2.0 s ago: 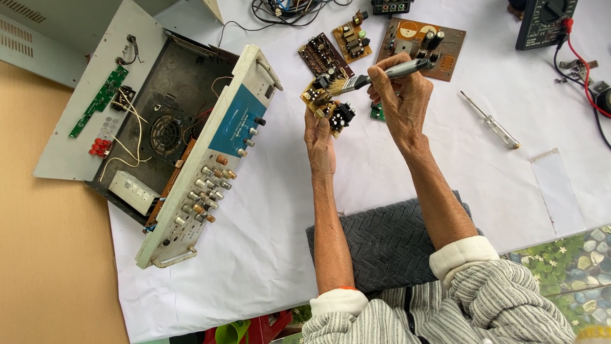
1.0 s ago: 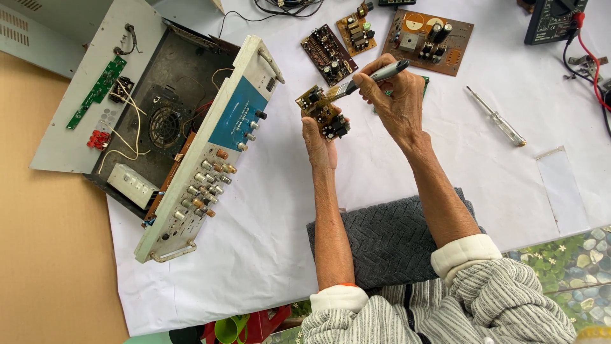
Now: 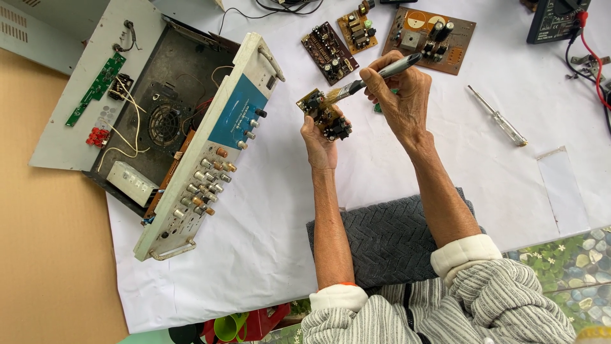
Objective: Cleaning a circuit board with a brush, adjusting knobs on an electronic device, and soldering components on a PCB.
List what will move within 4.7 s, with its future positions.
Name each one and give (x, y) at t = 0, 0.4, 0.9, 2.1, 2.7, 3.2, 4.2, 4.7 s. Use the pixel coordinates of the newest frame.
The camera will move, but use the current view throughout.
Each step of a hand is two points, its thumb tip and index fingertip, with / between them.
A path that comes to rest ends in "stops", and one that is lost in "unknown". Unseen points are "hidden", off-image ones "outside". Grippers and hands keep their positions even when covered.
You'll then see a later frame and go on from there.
small yellow circuit board with black jacks: (324, 115) (323, 114) (319, 113) (318, 113) (332, 104) (327, 103) stops
gray-handled paintbrush: (371, 78) (360, 86) (345, 98) (347, 94) (361, 80) (377, 74) (371, 78) (369, 83)
left hand: (307, 115)/(326, 102) (310, 112)/(323, 100) (304, 112)/(309, 97) (302, 111)/(307, 99) (324, 111)/(318, 87) (321, 114)/(310, 91) stops
right hand: (362, 68)/(367, 82) (344, 81)/(349, 84) (326, 100)/(333, 99) (336, 94)/(338, 94) (354, 77)/(355, 80) (365, 66)/(369, 72) (356, 73)/(361, 77) (359, 72)/(362, 81)

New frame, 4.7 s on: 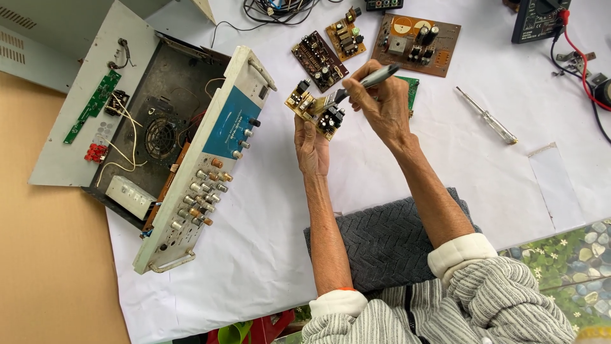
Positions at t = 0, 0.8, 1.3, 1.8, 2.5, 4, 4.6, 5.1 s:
gray-handled paintbrush: (355, 89) (348, 92) (346, 92) (345, 94) (343, 95) (349, 89) (349, 89) (355, 81)
right hand: (344, 79)/(349, 87) (336, 84)/(343, 94) (334, 87)/(340, 96) (333, 88)/(337, 97) (332, 88)/(337, 96) (337, 86)/(341, 89) (338, 83)/(345, 87) (350, 70)/(355, 80)

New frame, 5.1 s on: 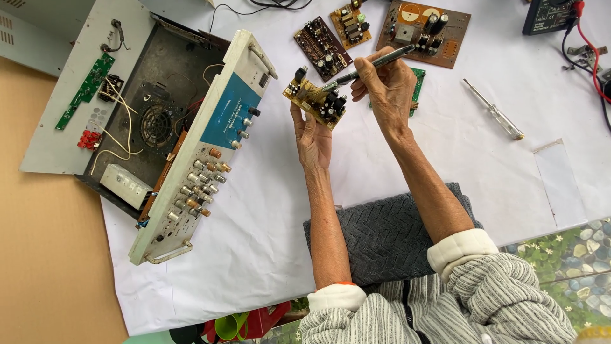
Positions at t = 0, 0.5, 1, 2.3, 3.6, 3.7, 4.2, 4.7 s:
gray-handled paintbrush: (362, 71) (355, 77) (351, 75) (377, 68) (356, 85) (356, 85) (358, 81) (343, 99)
right hand: (357, 59)/(362, 70) (350, 66)/(356, 73) (354, 63)/(352, 70) (372, 52)/(377, 66) (351, 72)/(349, 85) (351, 73)/(349, 87) (354, 68)/(352, 80) (334, 91)/(340, 100)

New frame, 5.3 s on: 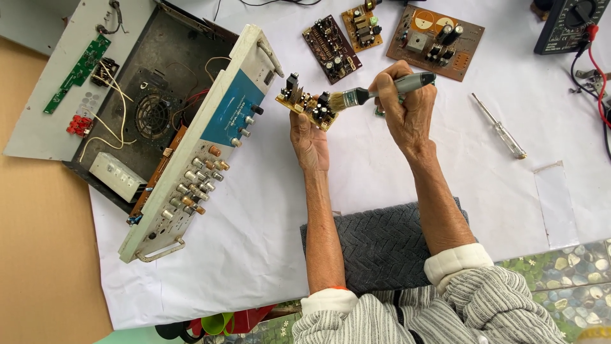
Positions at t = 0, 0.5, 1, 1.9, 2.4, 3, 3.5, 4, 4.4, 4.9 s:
small yellow circuit board with black jacks: (305, 105) (305, 106) (310, 103) (318, 103) (319, 102) (318, 105) (318, 106) (322, 105) (325, 106) (330, 111)
gray-handled paintbrush: (382, 90) (363, 99) (375, 88) (365, 79) (361, 84) (373, 76) (361, 84) (380, 75) (383, 74) (364, 82)
left hand: (302, 117)/(296, 96) (300, 117)/(294, 95) (306, 116)/(300, 93) (312, 115)/(311, 92) (313, 114)/(309, 91) (310, 113)/(309, 94) (318, 111)/(311, 93) (320, 109)/(314, 95) (323, 109)/(319, 96) (333, 109)/(329, 97)
right hand: (383, 74)/(374, 93) (360, 89)/(360, 103) (373, 75)/(366, 88) (361, 74)/(357, 78) (356, 77)/(354, 82) (369, 69)/(368, 72) (354, 79)/(355, 78) (375, 65)/(375, 70) (383, 66)/(377, 70) (358, 76)/(358, 79)

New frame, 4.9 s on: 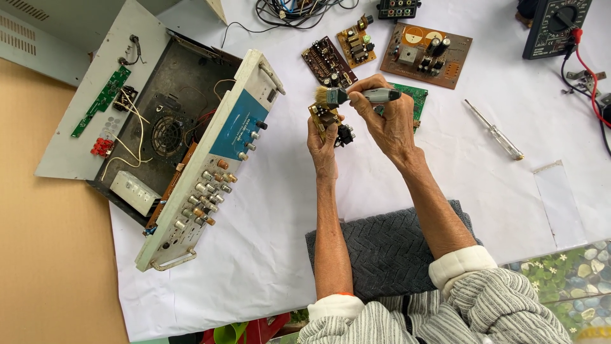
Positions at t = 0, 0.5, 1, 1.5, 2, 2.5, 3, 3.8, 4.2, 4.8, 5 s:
small yellow circuit board with black jacks: (330, 124) (325, 122) (325, 118) (323, 118) (321, 119) (323, 117) (330, 115) (323, 116) stops
gray-handled paintbrush: (357, 96) (355, 95) (369, 93) (365, 94) (364, 96) (361, 102) (358, 101) (369, 95) (367, 98) stops
left hand: (333, 122)/(329, 111) (329, 123)/(322, 111) (312, 123)/(313, 103) (314, 124)/(313, 105) (311, 125)/(305, 108) (318, 126)/(306, 107) (327, 125)/(316, 107) (314, 125)/(311, 107) (310, 124)/(309, 109) stops
right hand: (351, 91)/(352, 94) (349, 91)/(348, 90) (362, 82)/(365, 89) (361, 83)/(361, 90) (360, 85)/(360, 94) (353, 90)/(360, 98) (352, 89)/(360, 96) (364, 82)/(370, 92) (359, 87)/(366, 95) (354, 87)/(362, 96) (354, 88)/(361, 97)

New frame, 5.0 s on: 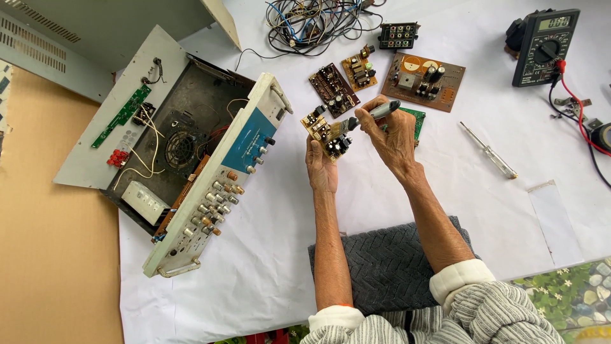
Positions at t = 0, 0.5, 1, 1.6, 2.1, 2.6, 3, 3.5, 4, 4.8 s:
gray-handled paintbrush: (365, 118) (365, 114) (359, 118) (353, 121) (351, 122) (353, 118) (354, 118) (355, 117) (355, 116) (359, 112)
right hand: (356, 108)/(362, 116) (358, 106)/(362, 112) (352, 113)/(356, 115) (347, 117)/(352, 120) (346, 118)/(351, 120) (350, 115)/(353, 116) (349, 113)/(355, 114) (351, 113)/(357, 110) (352, 110)/(354, 108) (356, 109)/(358, 107)

